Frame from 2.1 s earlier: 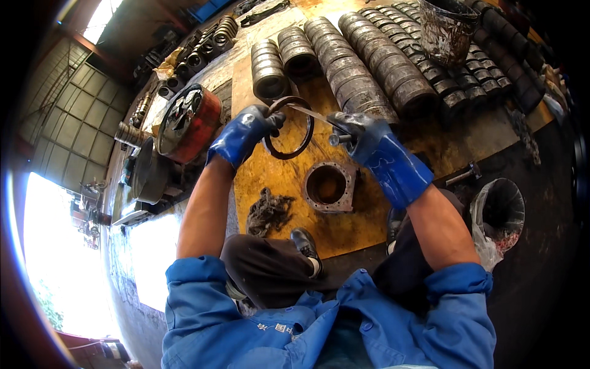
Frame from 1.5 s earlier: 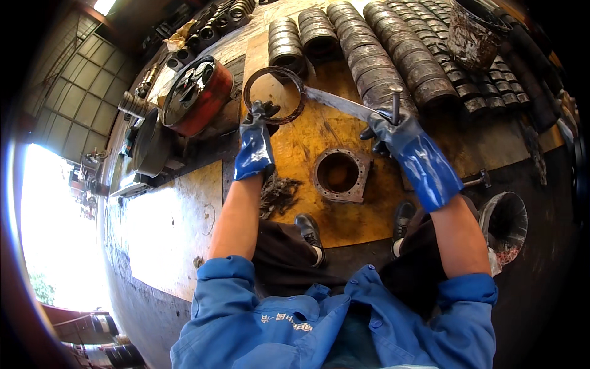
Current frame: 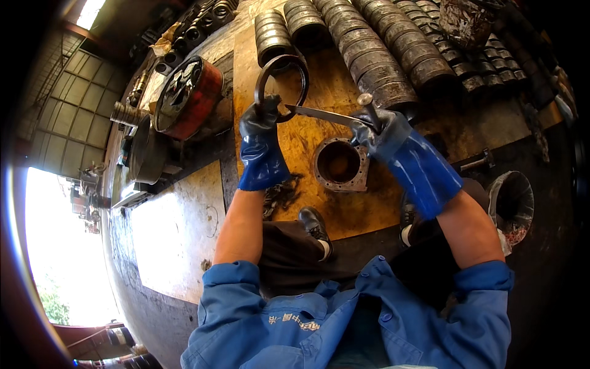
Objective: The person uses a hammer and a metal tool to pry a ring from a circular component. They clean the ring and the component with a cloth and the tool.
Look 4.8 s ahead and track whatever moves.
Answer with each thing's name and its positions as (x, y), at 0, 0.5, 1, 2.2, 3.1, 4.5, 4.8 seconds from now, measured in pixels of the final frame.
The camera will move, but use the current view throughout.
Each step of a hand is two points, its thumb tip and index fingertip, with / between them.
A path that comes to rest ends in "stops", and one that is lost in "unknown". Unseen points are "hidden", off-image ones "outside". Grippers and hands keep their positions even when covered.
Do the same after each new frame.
dark metal ring: hidden hidden hidden (279, 82) (287, 98) (314, 103) (300, 119)
flat metal scraper with long bolt: (334, 117) (342, 107) (341, 107) (337, 114) (369, 80) (333, 104) (341, 119)
right hand: (357, 125)/(352, 123) (366, 118)/(362, 113) (360, 113)/(360, 117) (350, 128)/(352, 128) (397, 98)/(395, 89) (357, 115)/(355, 113) (377, 122)/(370, 118)

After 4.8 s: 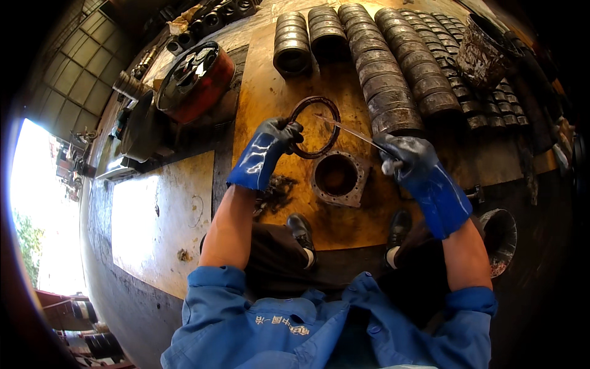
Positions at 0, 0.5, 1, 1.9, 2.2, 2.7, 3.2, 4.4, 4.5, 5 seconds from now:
dark metal ring: (313, 127) (317, 136) (316, 139) (307, 94) (292, 96) (267, 93) (293, 71) (269, 79) stops
flat metal scraper with long bolt: (356, 135) (349, 138) (354, 132) (372, 120) (359, 124) (341, 119) (359, 113) (490, 244) (478, 248) (465, 260)
left hand: (299, 123)/(301, 129) (305, 129)/(305, 134) (303, 132)/(304, 136) (291, 115)/(294, 116) (288, 114)/(289, 114) (273, 105)/(278, 95) (282, 101)/(286, 92) (261, 102)/(268, 93) (255, 100)/(263, 92) (263, 94)/(272, 91)
right hand: (390, 144)/(383, 139) (388, 147)/(380, 143) (389, 139)/(381, 135) (392, 137)/(385, 136) (388, 137)/(383, 147) (374, 132)/(370, 141) (387, 126)/(377, 131) (484, 258)/(484, 258) (469, 260)/(472, 260) (452, 277)/(459, 271)

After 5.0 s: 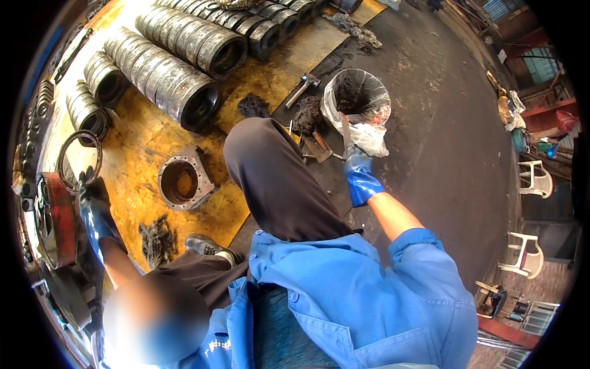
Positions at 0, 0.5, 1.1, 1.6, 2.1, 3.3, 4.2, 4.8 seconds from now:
dark metal ring: (80, 161) (84, 158) (87, 157) (95, 146) (88, 140) (135, 145) (128, 162) (108, 154)
flat metal scraper with long bolt: (348, 137) (355, 144) (367, 145) (380, 130) (152, 54) (126, 118) (128, 139) (153, 120)
left hand: (84, 178)/(87, 169) (94, 175)/(95, 165) (94, 179)/(92, 166) (96, 170)/(98, 160) (91, 171)/(93, 158) (125, 167)/(127, 162) (117, 173)/(123, 173) (103, 174)/(108, 168)
right hand: (349, 158)/(352, 149) (361, 170)/(362, 161) (378, 160)/(367, 158) (395, 153)/(382, 150) (182, 56)/(169, 71) (146, 116)/(149, 120) (167, 136)/(152, 125) (176, 122)/(171, 116)

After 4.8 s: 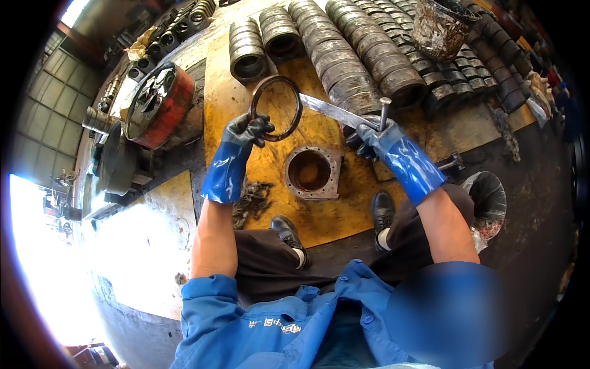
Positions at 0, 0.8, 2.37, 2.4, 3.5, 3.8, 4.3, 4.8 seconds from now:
dark metal ring: (276, 108) (269, 84) (252, 85) (250, 84) (257, 83) (269, 92) (280, 91) (283, 87)
flat metal scraper with long bolt: (341, 115) (339, 111) (338, 99) (338, 99) (338, 93) (331, 90) (332, 94) (342, 98)
left hand: (261, 121)/(266, 118) (259, 111)/(263, 105) (239, 110)/(244, 104) (239, 109)/(245, 103) (237, 115)/(245, 107) (245, 122)/(253, 114) (256, 115)/(265, 110) (262, 115)/(271, 108)
right hand: (363, 133)/(358, 123) (363, 116)/(352, 120) (373, 114)/(356, 112) (375, 112)/(355, 112) (385, 108)/(368, 111) (388, 107)/(372, 112) (387, 109)/(367, 118) (384, 107)/(364, 114)

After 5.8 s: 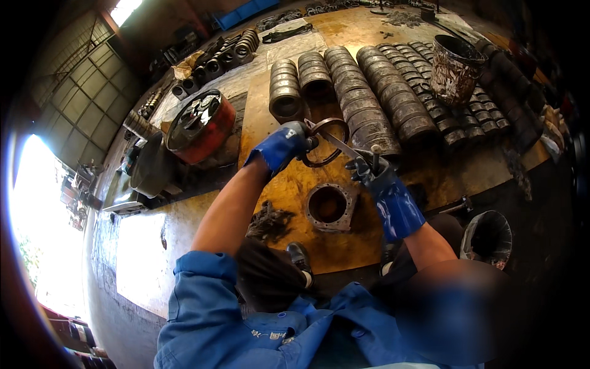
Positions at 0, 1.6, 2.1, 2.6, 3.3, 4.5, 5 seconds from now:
dark metal ring: (324, 142) (301, 159) (295, 147) (292, 132) (264, 114) (265, 124) (276, 120)
flat metal scraper with long bolt: (338, 144) (340, 152) (347, 157) (342, 162) (324, 143) (470, 271) (464, 282)
left hand: (317, 143)/(312, 143) (287, 159)/(288, 163) (283, 153)/(287, 154) (282, 147)/(285, 145) (255, 134)/(262, 129) (265, 143)/(271, 135) (269, 134)/(275, 128)
right hand: (359, 158)/(353, 153) (376, 156)/(365, 156) (365, 169)/(364, 168) (357, 172)/(352, 176) (353, 156)/(342, 160) (462, 285)/(467, 285) (451, 302)/(459, 292)

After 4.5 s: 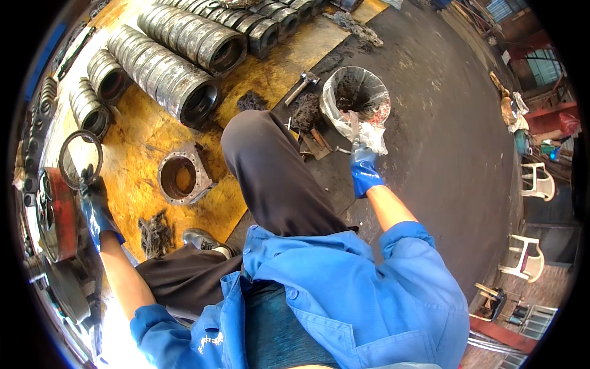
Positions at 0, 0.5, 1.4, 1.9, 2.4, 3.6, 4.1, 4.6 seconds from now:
dark metal ring: (80, 160) (83, 148) (82, 151) (74, 139) (73, 145) (120, 163) (129, 166) (121, 160)
flat metal scraper with long bolt: (355, 132) (357, 144) (380, 156) (353, 33) (121, 129) (119, 141) (131, 148) (150, 124)
left hand: (92, 176)/(91, 165) (87, 167)/(87, 156) (88, 175)/(88, 162) (80, 161)/(81, 152) (78, 176)/(80, 164) (111, 174)/(115, 172) (118, 175)/(123, 174) (111, 172)/(116, 171)
right hand: (357, 147)/(362, 144) (359, 167)/(359, 155) (388, 166)/(376, 165) (374, 70)/(359, 68) (152, 117)/(141, 130) (159, 139)/(144, 125) (175, 138)/(151, 132) (180, 129)/(169, 119)

